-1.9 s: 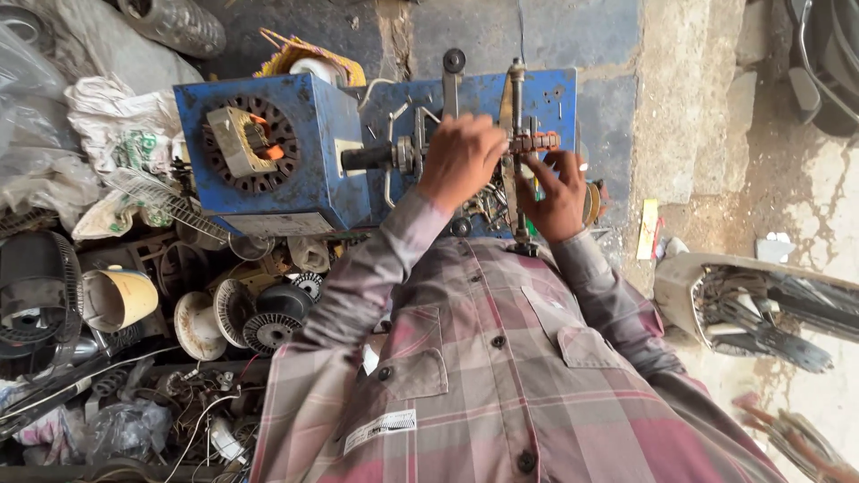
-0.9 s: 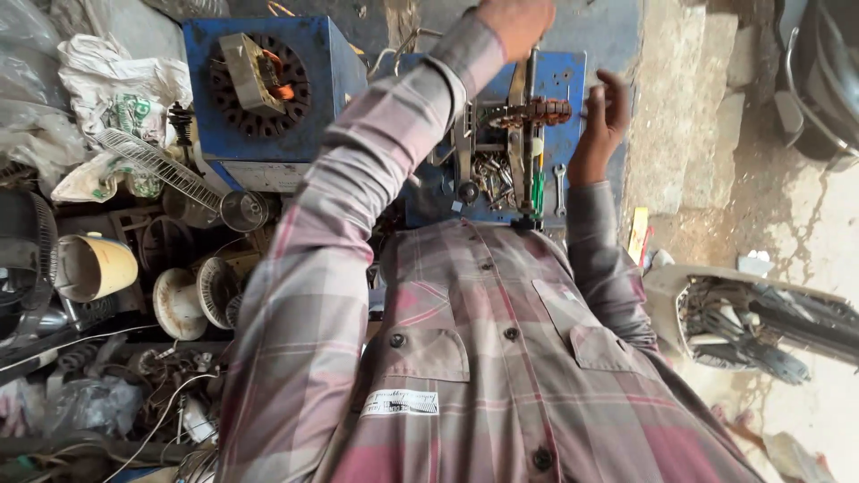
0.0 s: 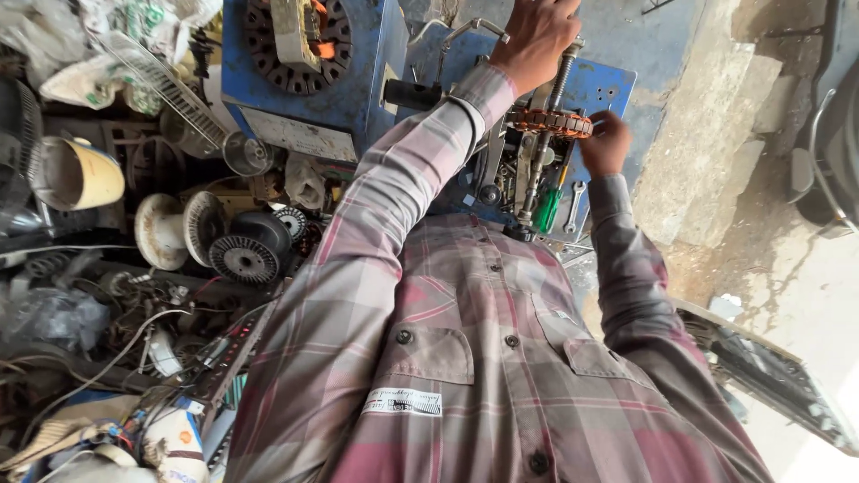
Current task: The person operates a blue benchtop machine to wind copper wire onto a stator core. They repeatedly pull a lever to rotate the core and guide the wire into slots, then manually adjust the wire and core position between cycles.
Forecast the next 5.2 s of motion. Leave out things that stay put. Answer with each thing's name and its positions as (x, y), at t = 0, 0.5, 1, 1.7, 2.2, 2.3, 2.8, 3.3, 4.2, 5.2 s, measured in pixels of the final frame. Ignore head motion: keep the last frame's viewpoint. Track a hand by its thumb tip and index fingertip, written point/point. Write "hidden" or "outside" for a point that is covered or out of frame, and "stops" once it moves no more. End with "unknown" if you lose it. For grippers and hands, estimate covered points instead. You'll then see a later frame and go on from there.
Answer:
copper-wound stator core on shaft: (553, 123) (551, 121) (548, 126) (551, 128) (538, 121) stops
left hand: (563, 32)/(562, 35) (578, 30)/(608, 12) (92, 72)/(67, 55) (192, 163)/(182, 172) (368, 190)/(396, 198) (375, 197)/(399, 200) (410, 182)/(412, 182) (242, 152)/(255, 147) (224, 69)/(214, 60) (220, 60)/(225, 60)
right hand: (564, 121)/(581, 112) (572, 124)/(560, 112) (570, 118)/(563, 96) (567, 72)/(567, 73) (540, 66)/(545, 57) (540, 68)/(541, 58) (541, 65)/(539, 61) (541, 67)/(536, 68) (542, 62)/(533, 68) (540, 58)/(534, 69)

